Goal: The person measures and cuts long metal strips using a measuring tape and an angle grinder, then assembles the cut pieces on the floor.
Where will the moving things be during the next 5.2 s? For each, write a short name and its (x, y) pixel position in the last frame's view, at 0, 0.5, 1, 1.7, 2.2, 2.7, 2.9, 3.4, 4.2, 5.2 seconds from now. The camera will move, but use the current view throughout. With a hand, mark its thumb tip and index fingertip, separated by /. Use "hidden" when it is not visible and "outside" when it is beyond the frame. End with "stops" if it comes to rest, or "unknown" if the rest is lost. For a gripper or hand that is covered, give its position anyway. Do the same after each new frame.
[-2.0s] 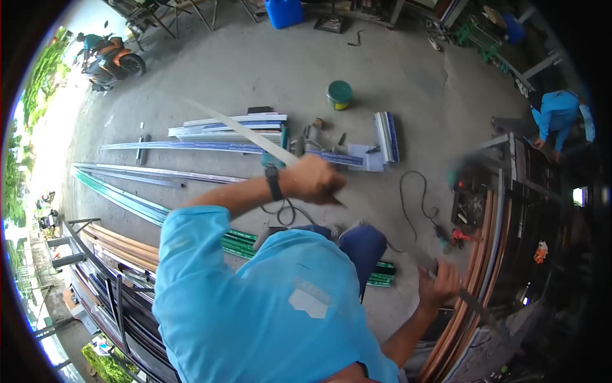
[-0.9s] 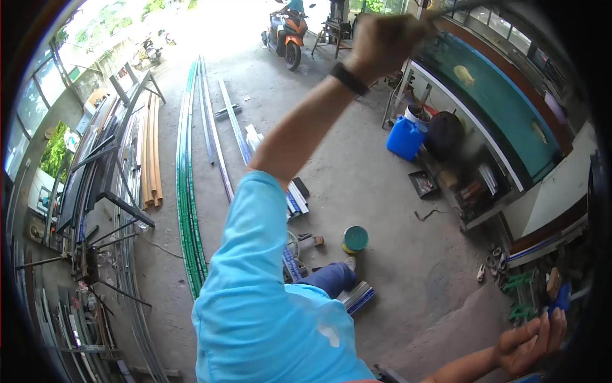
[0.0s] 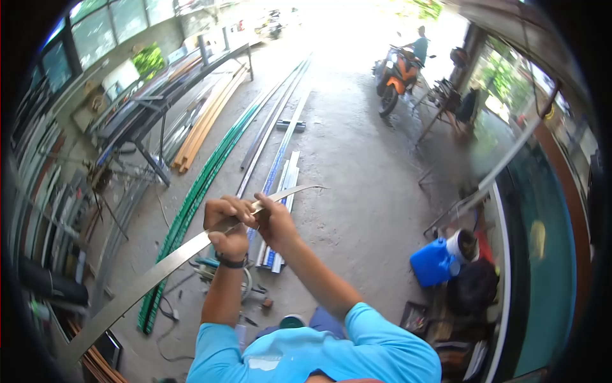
long flat metal strip: (225, 227) (285, 261) (314, 296) (304, 343) (301, 328) stops
tape measure with yellow blade: (267, 303) (267, 303) (267, 303) (267, 303) (267, 303) (267, 303) (267, 303) (267, 303) hidden (279, 332)
left hand: (210, 240)/(231, 211) (256, 265)/(263, 252) (290, 303)/(295, 298) (276, 355)/(281, 354) (273, 382)/(278, 381) outside outside (259, 316)/(252, 316) (253, 317)/(251, 316) (264, 382)/(264, 381)
right hand: (266, 191)/(253, 197) (327, 167)/(323, 171) (313, 226)/(314, 229) (294, 302)/(299, 299) (305, 337)/(311, 331) (279, 351)/(281, 343) (275, 326)/(276, 319) (271, 299)/(265, 294) (260, 297)/(259, 301) (282, 333)/(275, 335)

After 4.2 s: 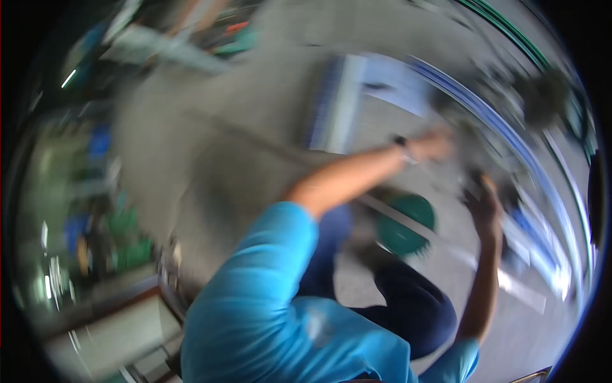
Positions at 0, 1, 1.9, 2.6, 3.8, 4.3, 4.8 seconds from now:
tape measure with yellow blade: hidden (407, 219) (397, 229) (406, 222) (446, 241) stops
small dark utility knife: hidden hidden (226, 136) (310, 149) (297, 119) (383, 167) (389, 171)
left hand: (443, 149)/(446, 145) (254, 130)/(261, 131) (229, 131)/(232, 137) (316, 158)/(316, 153) (307, 124)/(301, 126) (392, 184)/(388, 180) (395, 188)/(392, 184)
right hand: (488, 190)/(476, 181) (397, 231)/(395, 203) (389, 241)/(391, 224) (397, 232)/(400, 212) (446, 246)/(441, 225) stops

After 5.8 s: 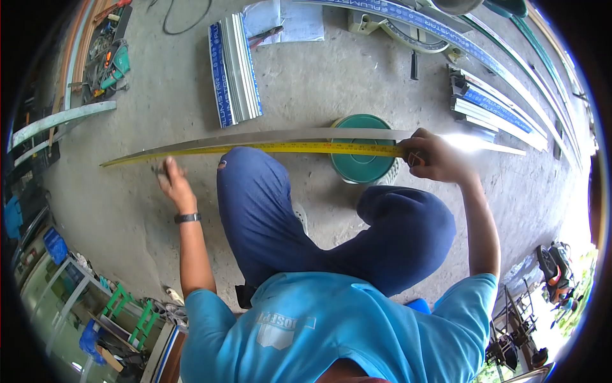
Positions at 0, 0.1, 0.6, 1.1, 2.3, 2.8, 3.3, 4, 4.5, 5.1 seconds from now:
tape measure with yellow blade: (413, 156) (411, 156) (382, 126) (370, 87) (411, 108) stops
small dark utility knife: (163, 170) (172, 188) (143, 156) (324, 89) (313, 67) stops
left hand: (167, 160)/(171, 160) (164, 173)/(174, 176) (126, 143)/(134, 138) (336, 107)/(320, 102) (241, 198)/(227, 191) (114, 215)/(121, 214) (45, 137)/(52, 136) outside outside outside
right hand: (416, 167)/(404, 149) (415, 168)/(400, 148) (379, 142)/(360, 106) (370, 100)/(371, 63) (457, 148)/(465, 123) (417, 334)/(430, 327) (318, 366)/(308, 350) unknown

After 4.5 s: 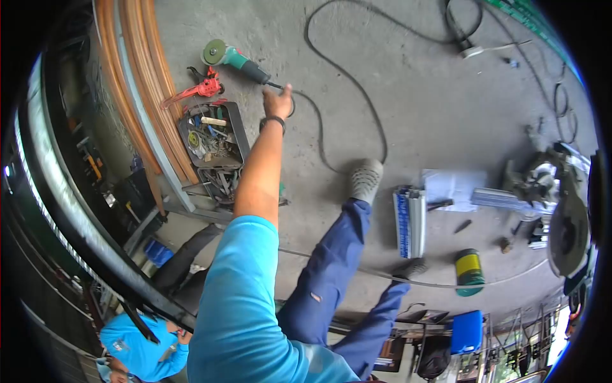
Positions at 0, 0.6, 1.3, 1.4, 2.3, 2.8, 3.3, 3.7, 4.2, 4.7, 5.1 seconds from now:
long flat metal strip: (435, 285) (435, 285) (435, 285) (435, 285) (435, 285) (435, 285) (435, 285) (435, 285) (435, 285) (459, 266) (451, 265)
green and black angle grinder: (234, 60) (258, 91) (373, 261) (385, 290) outside (425, 371) (402, 353) (377, 382) (436, 334) (439, 322) (442, 315)
left hand: (290, 85)/(263, 86) (260, 101)/(265, 101) (360, 287)/(351, 269) (371, 312)/(364, 296) outside (420, 371)/(428, 359) (397, 367)/(407, 354) outside (437, 341)/(441, 330) (441, 323)/(444, 315) (444, 314)/(446, 307)
right hand: (369, 375)/(367, 375) (374, 379)/(374, 380) (398, 360)/(396, 358) (419, 362)/(416, 359) outside (422, 377)/(429, 362) (434, 317)/(440, 303) (387, 350)/(383, 340) (428, 339)/(430, 329) (472, 299)/(474, 295) (471, 296)/(472, 292)

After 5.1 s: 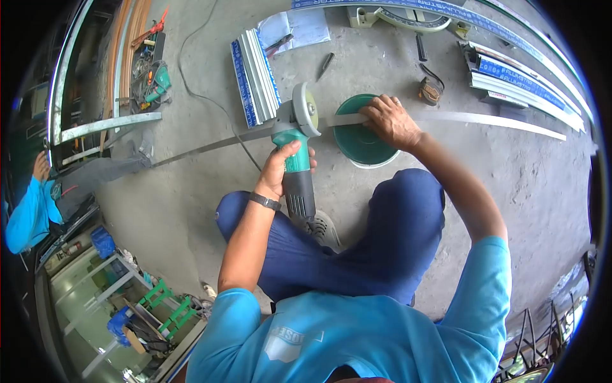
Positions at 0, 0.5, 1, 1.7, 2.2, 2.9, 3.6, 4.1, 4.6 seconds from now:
green and black angle grinder: (295, 153) (306, 149) (307, 147) stops
left hand: (295, 141)/(306, 144) (307, 136)/(316, 142) (308, 134)/(317, 141) stops

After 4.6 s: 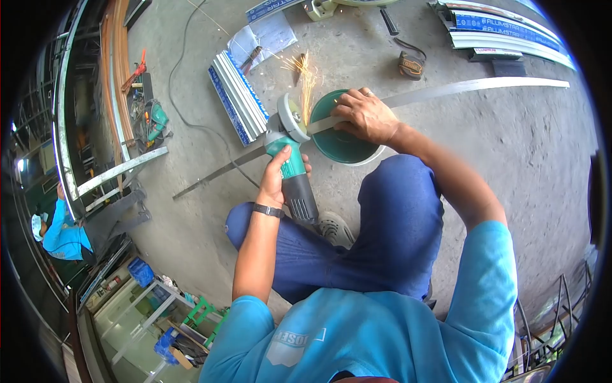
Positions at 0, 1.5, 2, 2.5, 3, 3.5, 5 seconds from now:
long flat metal strip: (318, 125) (317, 125) (318, 125) (317, 126) (316, 126) (316, 126) (417, 102)
green and black angle grinder: (290, 158) (290, 160) (291, 159) (290, 158) (290, 158) (290, 159) (228, 163)
left hand: (286, 147)/(299, 151) (285, 148)/(299, 153) (286, 148)/(299, 154) (286, 148)/(299, 153) (287, 148)/(299, 154) (286, 149)/(299, 154) (216, 162)/(240, 154)

